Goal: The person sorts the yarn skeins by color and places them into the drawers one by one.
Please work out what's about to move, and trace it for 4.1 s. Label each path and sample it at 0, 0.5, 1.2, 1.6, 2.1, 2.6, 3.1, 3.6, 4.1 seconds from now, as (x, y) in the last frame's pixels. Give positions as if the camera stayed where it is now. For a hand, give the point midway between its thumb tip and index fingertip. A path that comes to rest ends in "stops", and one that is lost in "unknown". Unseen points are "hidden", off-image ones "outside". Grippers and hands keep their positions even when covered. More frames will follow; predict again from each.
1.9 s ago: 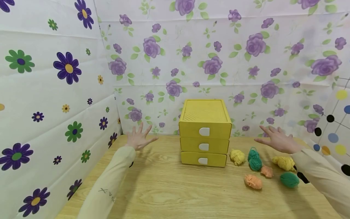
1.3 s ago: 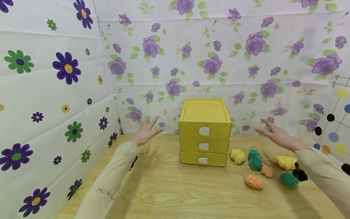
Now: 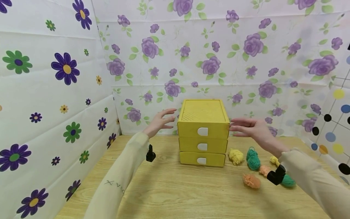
yellow drawer with white handle: (203, 130) (203, 130) (203, 130) (203, 130) (204, 132) (204, 134) (204, 138) (204, 141) (204, 143)
right hand: (229, 124) (215, 129) (207, 131) (205, 130) (206, 130) (207, 133) (207, 136) (208, 140) (209, 142)

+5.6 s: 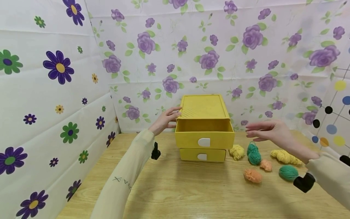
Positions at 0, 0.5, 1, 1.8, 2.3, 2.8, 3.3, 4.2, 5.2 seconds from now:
small orange yarn skein: (266, 165) (266, 165) (266, 165) (266, 165) (267, 165) (265, 164) (266, 152) (251, 128) (226, 116)
right hand: (245, 129) (256, 135) (258, 146) (259, 158) (258, 162) (257, 161) (258, 148) (246, 125) (222, 114)

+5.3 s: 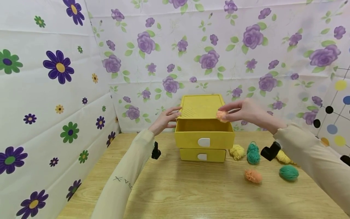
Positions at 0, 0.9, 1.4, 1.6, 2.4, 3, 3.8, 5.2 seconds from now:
small orange yarn skein: (223, 116) (195, 118) hidden hidden hidden hidden hidden hidden
right hand: (218, 114) (191, 116) (188, 115) (190, 113) (211, 113) (228, 114) (244, 136) (250, 165)

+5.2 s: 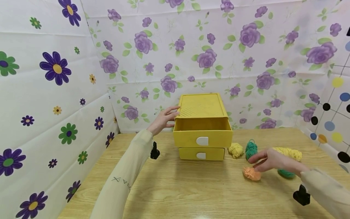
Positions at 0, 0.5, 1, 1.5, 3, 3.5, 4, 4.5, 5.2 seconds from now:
larger orange yarn skein: (252, 174) (250, 174) (249, 173) (250, 157) (231, 117) (217, 117) (212, 120) hidden hidden
right hand: (248, 163) (247, 168) (245, 167) (247, 153) (231, 114) (217, 114) (212, 117) (212, 114) (214, 114)

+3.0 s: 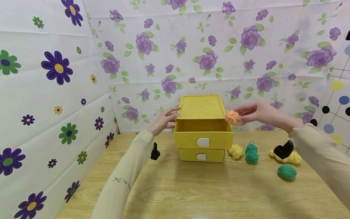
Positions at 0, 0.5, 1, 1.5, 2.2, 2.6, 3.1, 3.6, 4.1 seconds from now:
larger orange yarn skein: (234, 118) (219, 118) (214, 121) hidden hidden hidden hidden hidden hidden
right hand: (232, 115) (218, 115) (213, 118) (213, 116) (215, 116) (214, 124) (211, 135) (207, 140) (206, 141)

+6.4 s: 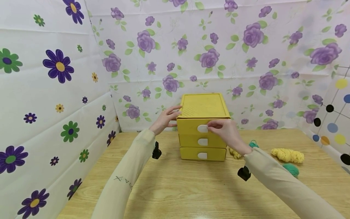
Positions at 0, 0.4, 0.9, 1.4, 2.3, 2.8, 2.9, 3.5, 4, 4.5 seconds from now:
yellow drawer with white handle: (203, 142) (203, 142) (203, 142) (203, 142) (203, 140) (203, 140) (203, 140) (203, 143) (203, 147) (203, 152)
right hand: (204, 127) (204, 126) (205, 126) (207, 135) (204, 140) (204, 140) (204, 140) (204, 143) (205, 147) (205, 152)

